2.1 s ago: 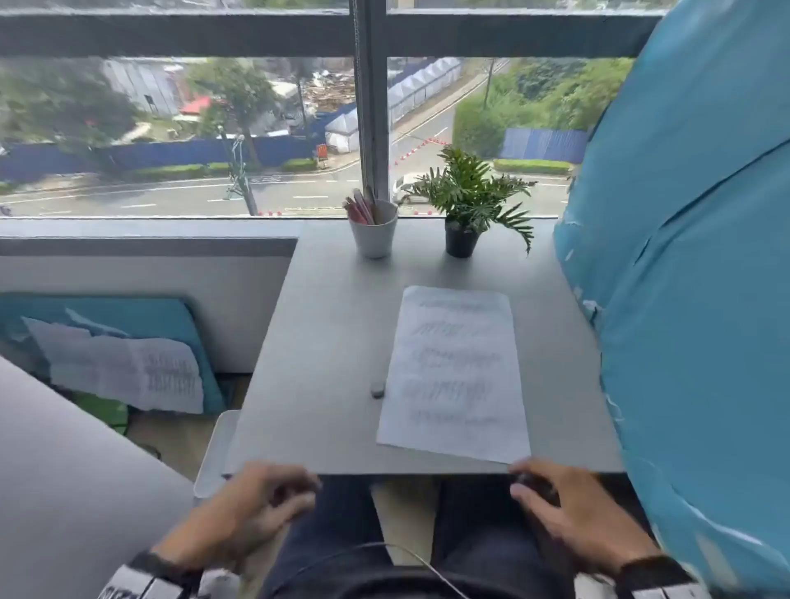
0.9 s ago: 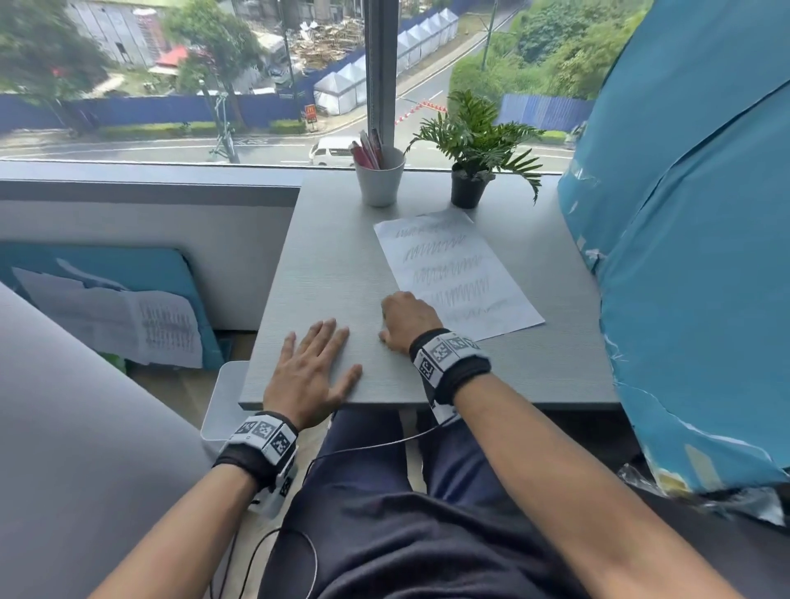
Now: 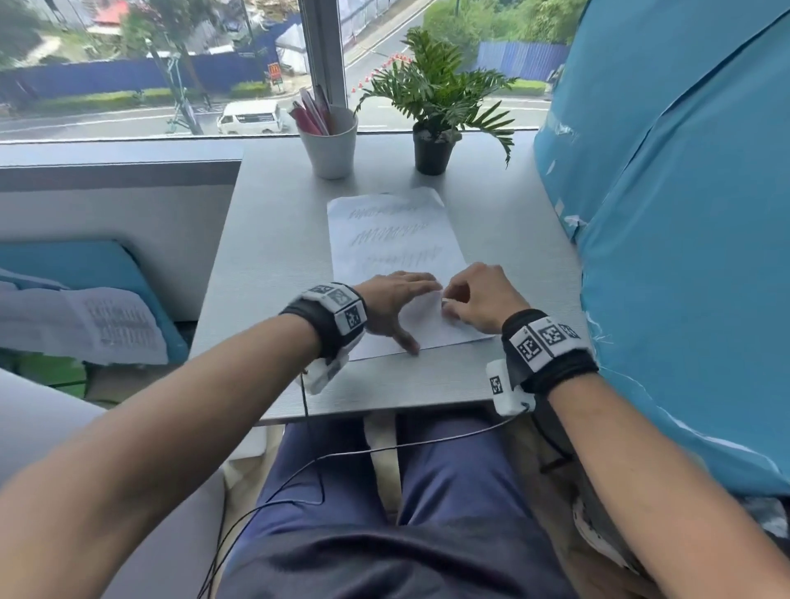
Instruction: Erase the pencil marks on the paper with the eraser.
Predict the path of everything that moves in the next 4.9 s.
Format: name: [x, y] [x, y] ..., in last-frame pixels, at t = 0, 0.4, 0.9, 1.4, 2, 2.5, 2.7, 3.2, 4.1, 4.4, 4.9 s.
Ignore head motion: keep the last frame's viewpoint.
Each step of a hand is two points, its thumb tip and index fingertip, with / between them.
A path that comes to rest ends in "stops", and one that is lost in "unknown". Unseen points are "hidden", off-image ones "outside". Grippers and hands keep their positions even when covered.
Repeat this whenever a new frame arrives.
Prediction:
white paper sheet with pencil scribbles: [401, 266] [368, 281] stops
small gray-white eraser: [444, 300] [450, 282] [435, 294] [435, 304] hidden hidden hidden hidden [428, 291] [426, 294] [442, 285]
right hand: [444, 307]/[443, 303] [449, 284]/[454, 284] [436, 298]/[437, 298] [435, 308]/[438, 307] [442, 295]/[445, 295] [428, 316]/[434, 319] [426, 318]/[432, 322] [435, 305]/[439, 306] [429, 297]/[432, 301] [426, 299]/[429, 304] [439, 290]/[442, 289]

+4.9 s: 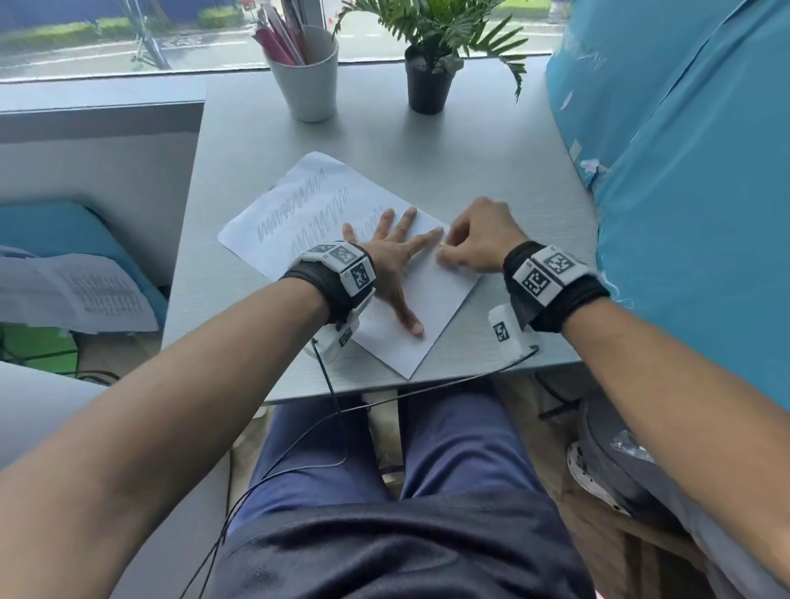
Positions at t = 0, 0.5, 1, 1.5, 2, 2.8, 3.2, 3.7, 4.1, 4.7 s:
small gray-white eraser: [442, 247] [447, 247] [417, 270] [424, 268] [415, 288] [398, 299] [407, 267] [418, 262] [397, 308] [448, 245]
left hand: [419, 340]/[439, 231] [406, 340]/[421, 246] [397, 358]/[409, 249] [403, 356]/[414, 249] [404, 359]/[414, 248] [406, 358]/[414, 246] [408, 357]/[412, 245] [410, 358]/[415, 245] [406, 360]/[415, 247] [429, 375]/[462, 320]
right hand: [439, 253]/[443, 252] [446, 253]/[449, 254] [412, 275]/[415, 277] [418, 276]/[422, 276] [414, 293]/[415, 291] [406, 302]/[417, 310] [406, 277]/[408, 279] [412, 274]/[415, 270] [400, 313]/[404, 311] [444, 252]/[447, 250]

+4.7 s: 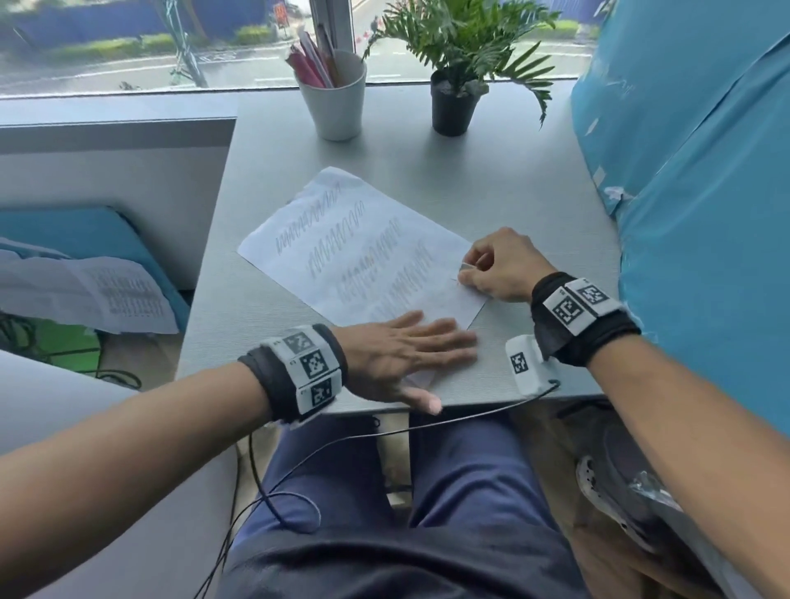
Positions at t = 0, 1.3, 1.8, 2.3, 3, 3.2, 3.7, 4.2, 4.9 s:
small gray-white eraser: [465, 268] [430, 251] [420, 267] [409, 285] [418, 267] [431, 245] [428, 240] [421, 239] hidden
left hand: [441, 401]/[476, 345] [423, 325]/[425, 234] [417, 330]/[427, 238] [410, 337]/[427, 242] [409, 338]/[428, 242] [409, 337]/[429, 240] [406, 336]/[423, 233] stops
right hand: [461, 275]/[464, 274] [430, 256]/[437, 257] [420, 274]/[428, 277] [414, 291]/[418, 294] [421, 272]/[425, 276] [425, 257]/[432, 258] [424, 253]/[429, 255] [417, 252]/[423, 254] [411, 254]/[415, 256]

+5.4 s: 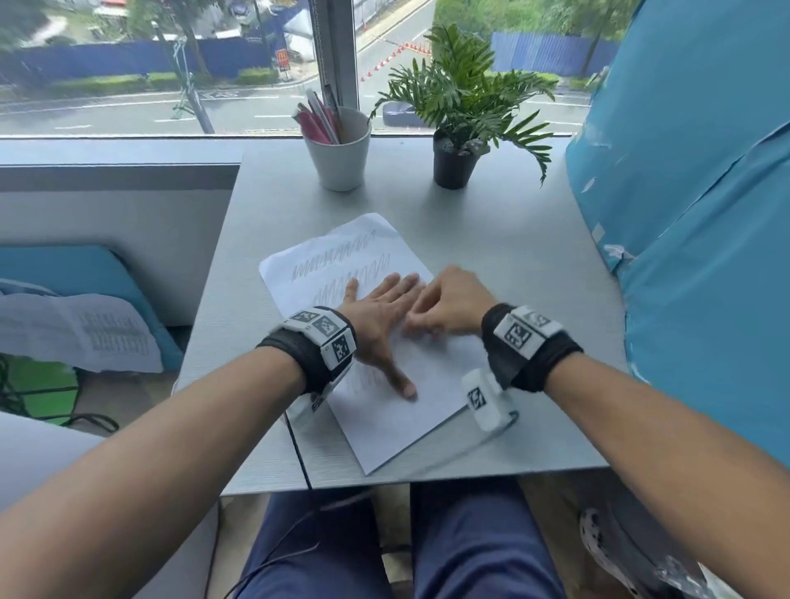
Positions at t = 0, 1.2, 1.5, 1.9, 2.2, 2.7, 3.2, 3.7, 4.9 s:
small gray-white eraser: hidden [403, 354] [405, 355] [417, 324] [401, 351] [462, 324] [460, 326] [430, 318] [406, 316]
left hand: [415, 397]/[425, 282] [417, 398]/[429, 284] [416, 401]/[429, 286] [416, 403]/[429, 287] [416, 404]/[431, 286] [435, 442]/[470, 369] [436, 396]/[452, 324] [374, 400]/[404, 301] [398, 411]/[407, 296]
right hand: [411, 320]/[415, 323] [410, 355]/[419, 359] [412, 357]/[422, 361] [416, 333]/[420, 337] [407, 351]/[418, 357] [462, 333]/[462, 332] [460, 336]/[459, 331] [430, 324]/[432, 323] [406, 318]/[407, 319]

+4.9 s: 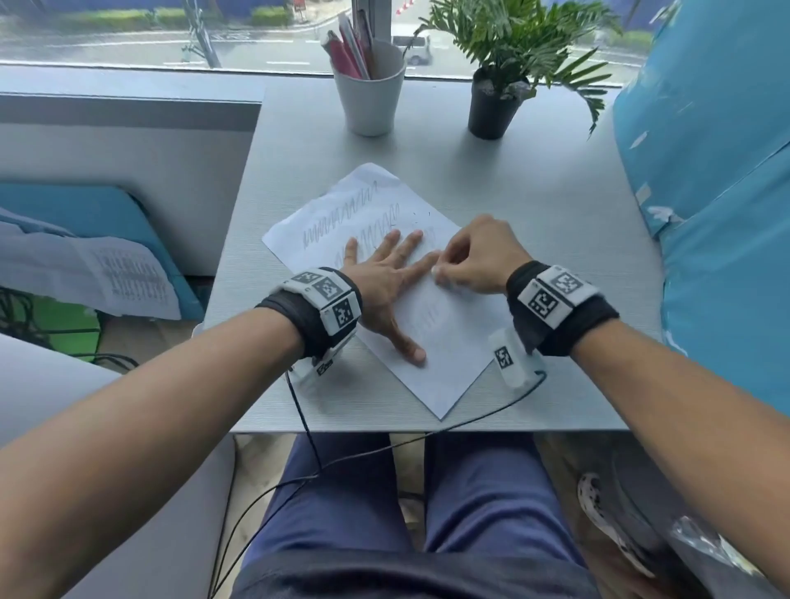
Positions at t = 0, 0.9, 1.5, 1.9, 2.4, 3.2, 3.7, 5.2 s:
small gray-white eraser: [436, 269] [440, 267] [443, 283] [444, 294] [454, 289] [482, 286] [481, 285] [399, 332]
left hand: [424, 363]/[436, 249] [426, 369]/[442, 253] [428, 372]/[448, 256] [429, 377]/[449, 257] [428, 376]/[449, 258] [435, 370]/[436, 260] [422, 323]/[410, 248] [427, 390]/[423, 264]
right hand: [435, 271]/[436, 272] [441, 273]/[444, 270] [447, 284]/[449, 281] [444, 299]/[445, 297] [451, 297]/[454, 292] [480, 292]/[484, 291] [477, 294]/[481, 289] [406, 335]/[406, 334]

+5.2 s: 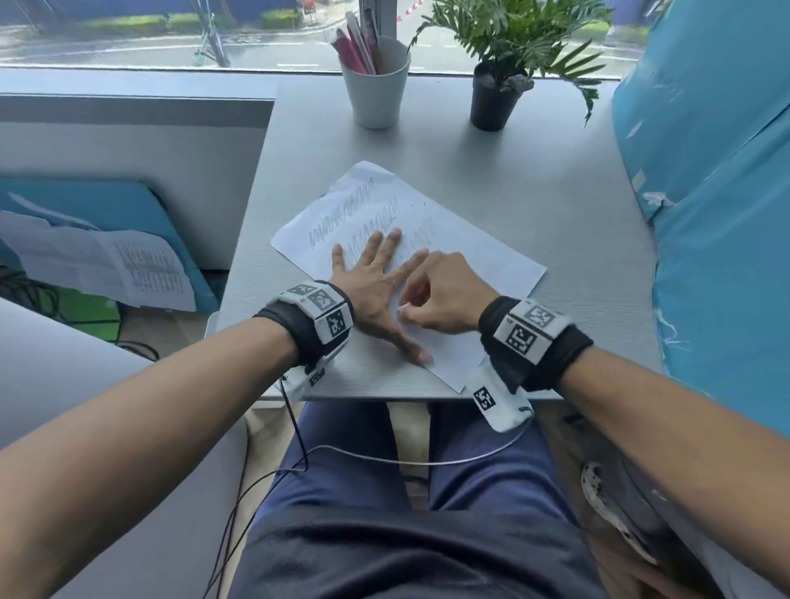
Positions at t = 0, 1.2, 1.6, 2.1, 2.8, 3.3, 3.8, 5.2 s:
small gray-white eraser: [402, 308] hidden [419, 315] [430, 300] [480, 282] [479, 281] [478, 279] [421, 254]
left hand: [428, 359]/[425, 246] [431, 360]/[431, 251] [432, 360]/[431, 249] [434, 360]/[432, 250] [425, 348]/[429, 253] [440, 376]/[470, 318] [414, 309]/[436, 225] [415, 311]/[426, 207]
right hand: [409, 310]/[408, 310] [426, 297]/[424, 294] [420, 320]/[420, 315] [430, 308]/[429, 303] [478, 289]/[484, 286] [478, 290]/[481, 285] [475, 283]/[478, 279] [424, 256]/[424, 256]

